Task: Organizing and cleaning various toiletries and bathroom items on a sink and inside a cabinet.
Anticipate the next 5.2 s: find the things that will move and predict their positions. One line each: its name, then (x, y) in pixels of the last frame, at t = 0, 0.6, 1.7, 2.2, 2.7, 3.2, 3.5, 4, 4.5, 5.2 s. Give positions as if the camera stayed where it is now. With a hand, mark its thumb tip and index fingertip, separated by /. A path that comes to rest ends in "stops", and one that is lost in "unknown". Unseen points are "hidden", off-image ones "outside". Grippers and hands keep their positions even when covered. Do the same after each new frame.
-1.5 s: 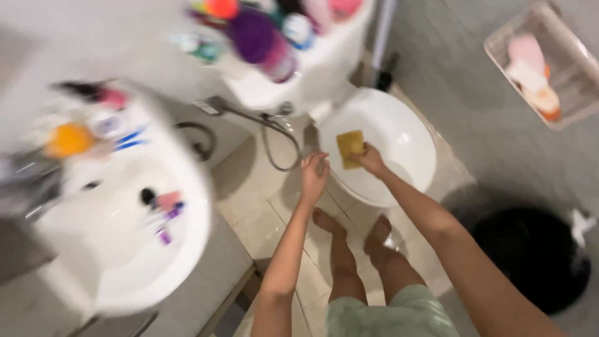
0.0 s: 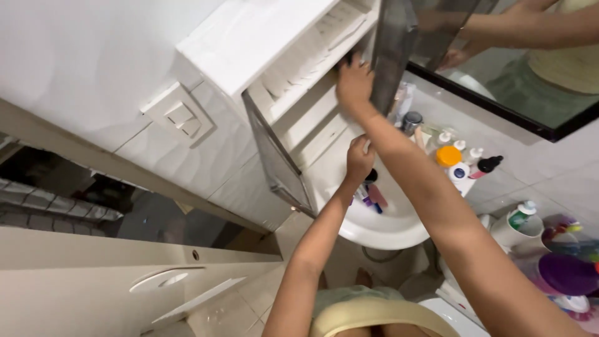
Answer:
yellow and green sponge: (350, 60) (339, 64) (284, 119) (299, 103) (288, 110) (338, 72) (338, 124) (340, 104) (318, 122) (286, 150)
smoky ribbed cabinet door with gold handle: (393, 51) (393, 51) (393, 51) (393, 51) (385, 71) (387, 79) (379, 84) (383, 89) (383, 89) (376, 92)
left hand: (374, 144)/(372, 135) (366, 145)/(369, 134) (367, 149)/(365, 139) (364, 151)/(365, 139) (372, 155)/(370, 135) (364, 155)/(367, 139) (371, 162)/(365, 152) (374, 167)/(371, 155) (374, 170)/(375, 165) (372, 165)/(362, 138)
right hand: (344, 75)/(346, 61) (332, 79)/(338, 69) (289, 126)/(280, 113) (304, 114)/(298, 105) (291, 128)/(290, 125) (339, 90)/(338, 70) (336, 136)/(346, 115) (336, 105)/(338, 87) (306, 106)/(317, 98) (283, 146)/(278, 141)

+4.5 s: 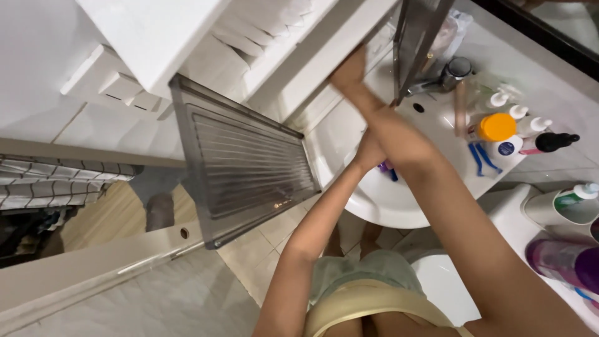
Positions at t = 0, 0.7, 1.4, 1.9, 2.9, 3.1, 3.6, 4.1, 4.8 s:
yellow and green sponge: (334, 80) (296, 112) (288, 125) (286, 131) (267, 149) (268, 142) (276, 133) (276, 121) (287, 96)
smoky ribbed cabinet door with gold handle: (418, 39) (413, 42) (331, 66) stops
left hand: (398, 140)/(400, 133) (395, 134)/(388, 101) (352, 140)/(346, 121) (327, 146)/(324, 132) (321, 145)/(314, 130) (320, 147)/(314, 130) (314, 152)/(310, 134) (293, 137)/(279, 131) (293, 114)/(283, 115)
right hand: (323, 57)/(338, 46) (294, 106)/(289, 100) (277, 120)/(267, 105) (283, 127)/(275, 111) (280, 148)/(260, 150) (276, 140)/(262, 139) (278, 131)/(269, 128) (278, 117)/(274, 109) (295, 96)/(293, 85)

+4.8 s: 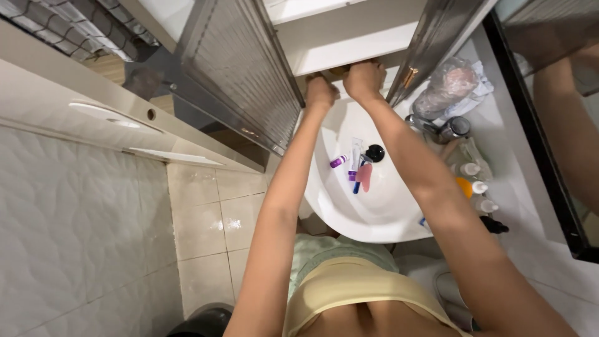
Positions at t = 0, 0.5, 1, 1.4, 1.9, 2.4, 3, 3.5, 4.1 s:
yellow and green sponge: (343, 70) (345, 72) (346, 68) (303, 92) (288, 95) (288, 97) (304, 95) (305, 97) (301, 91)
left hand: (336, 91)/(326, 87) (326, 85)/(326, 81) (337, 116)/(335, 110) (318, 139)/(317, 130) (314, 137)/(315, 128) stops
right hand: (351, 75)/(354, 64) (352, 77)/(354, 65) (352, 73)/(356, 59) (302, 83)/(302, 79) (286, 90)/(289, 81) (283, 80)/(285, 73) (297, 94)/(293, 81) (290, 88)/(287, 78) (296, 91)/(291, 82)

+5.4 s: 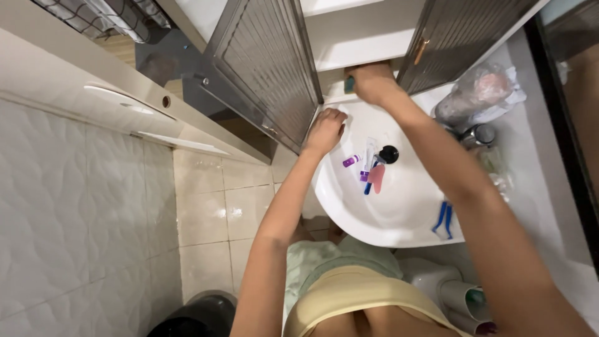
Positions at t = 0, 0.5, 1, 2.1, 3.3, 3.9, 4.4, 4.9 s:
yellow and green sponge: (351, 83) (342, 90) (339, 98) (399, 111) (413, 115) (414, 120) (416, 115) (407, 115)
smoky ribbed cabinet door with gold handle: (463, 39) (463, 39) (463, 39) (463, 39) (463, 39) (463, 39) (463, 39) (454, 2)
left hand: (342, 125)/(346, 117) (349, 134)/(353, 126) (355, 149)/(354, 145) (390, 130)/(394, 114) (383, 155)/(386, 142) (382, 158)/(380, 142) (382, 154)/(384, 138) (418, 78)/(419, 51)
right hand: (357, 82)/(347, 76) (344, 108)/(344, 76) (343, 109)/(348, 89) (413, 102)/(431, 106) (407, 103)/(413, 117) (410, 125)/(418, 125) (412, 120)/(416, 124) (407, 105)/(417, 102)

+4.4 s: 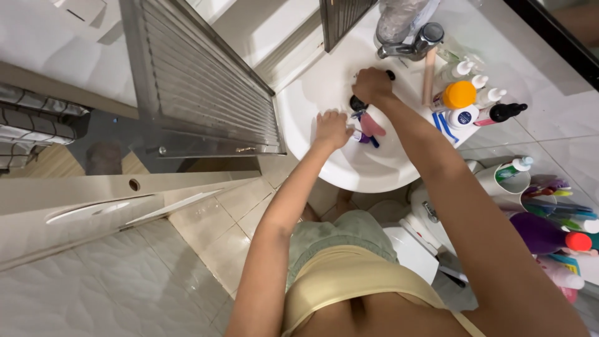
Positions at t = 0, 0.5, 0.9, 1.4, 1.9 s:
yellow and green sponge: (359, 82) (356, 93) (347, 60) outside outside
smoky ribbed cabinet door with gold handle: (344, 17) outside outside stops
left hand: (352, 133)/(344, 117) (341, 52)/(325, 28) (337, 31)/(343, 19) outside outside
right hand: (357, 86)/(362, 86) (346, 80)/(352, 70) (352, 39)/(340, 36) outside outside

